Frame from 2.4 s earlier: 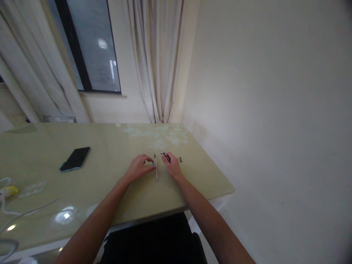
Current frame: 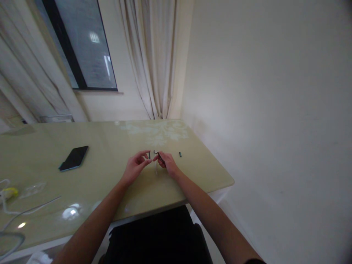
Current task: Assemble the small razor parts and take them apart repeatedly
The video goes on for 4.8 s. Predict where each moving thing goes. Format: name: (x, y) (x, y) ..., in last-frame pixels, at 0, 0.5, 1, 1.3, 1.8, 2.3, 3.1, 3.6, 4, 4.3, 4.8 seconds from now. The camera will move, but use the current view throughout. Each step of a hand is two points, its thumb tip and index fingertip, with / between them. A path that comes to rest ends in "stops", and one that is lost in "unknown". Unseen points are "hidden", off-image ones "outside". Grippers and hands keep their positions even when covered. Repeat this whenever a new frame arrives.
silver and black razor handle: (159, 155) (158, 157) (161, 158) (159, 162) (156, 166) (161, 159) stops
green and black razor cartridge: (150, 155) (152, 159) (152, 158) (151, 162) (149, 165) (149, 158) stops
left hand: (151, 160)/(150, 152) (153, 164)/(152, 154) (152, 159)/(152, 157) (151, 158)/(151, 166) (152, 161)/(154, 163) (150, 163)/(153, 153) stops
right hand: (159, 152)/(155, 161) (153, 158)/(151, 161) (154, 160)/(155, 162) (154, 164)/(153, 160) (152, 167)/(151, 161) (157, 158)/(158, 163) stops

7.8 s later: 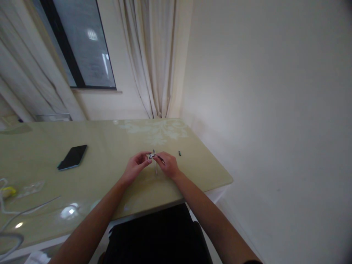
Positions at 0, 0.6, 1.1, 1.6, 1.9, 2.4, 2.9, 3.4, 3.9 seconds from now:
silver and black razor handle: (159, 158) (180, 144) (188, 151) (188, 150) (188, 152) (189, 156) stops
green and black razor cartridge: (180, 153) (180, 153) (180, 153) (180, 153) (179, 153) (178, 153) (164, 149) (154, 154) (156, 155)
green and black razor cartridge: (150, 156) (175, 140) (184, 148) stops
white toothbrush with dark bristles: (156, 164) (156, 160) (156, 162) (158, 160) (175, 156) (194, 146) (189, 150) (161, 153) (166, 160)
left hand: (152, 160)/(151, 154) (154, 168)/(162, 166) (154, 169)/(161, 170) (155, 170)/(161, 169) (171, 172)/(179, 170) (179, 157)/(176, 149) (165, 150)/(165, 147) (156, 156)/(153, 150) (159, 158)/(156, 151)
right hand: (154, 158)/(153, 158) (177, 143)/(175, 144) (186, 150)/(186, 151) (185, 149)/(186, 150) (176, 149)/(176, 157) (197, 141)/(193, 149) (190, 141)/(186, 149) (154, 152)/(153, 157) (158, 155)/(157, 158)

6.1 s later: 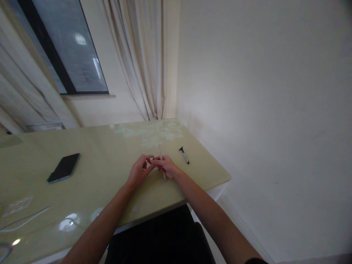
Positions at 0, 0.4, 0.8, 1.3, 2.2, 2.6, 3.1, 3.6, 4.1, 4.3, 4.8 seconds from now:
green and black razor cartridge: (152, 160) (151, 160) (151, 161) (151, 159) (145, 155) stops
white toothbrush with dark bristles: (162, 161) (162, 162) (162, 161) (162, 161) (160, 157) (159, 158) (157, 160) stops
left hand: (155, 164)/(153, 157) (155, 165)/(153, 157) (154, 164)/(153, 158) (152, 162)/(150, 155) (148, 158)/(145, 152) (150, 159)/(147, 153) stops
right hand: (150, 162)/(152, 163) (150, 162)/(151, 163) (151, 160)/(152, 162) (152, 159)/(155, 162) (156, 155)/(154, 154) (153, 158)/(153, 161) (153, 159)/(152, 155) (154, 159)/(153, 153) (153, 159)/(151, 154) (155, 157)/(154, 152) (155, 157)/(154, 151)

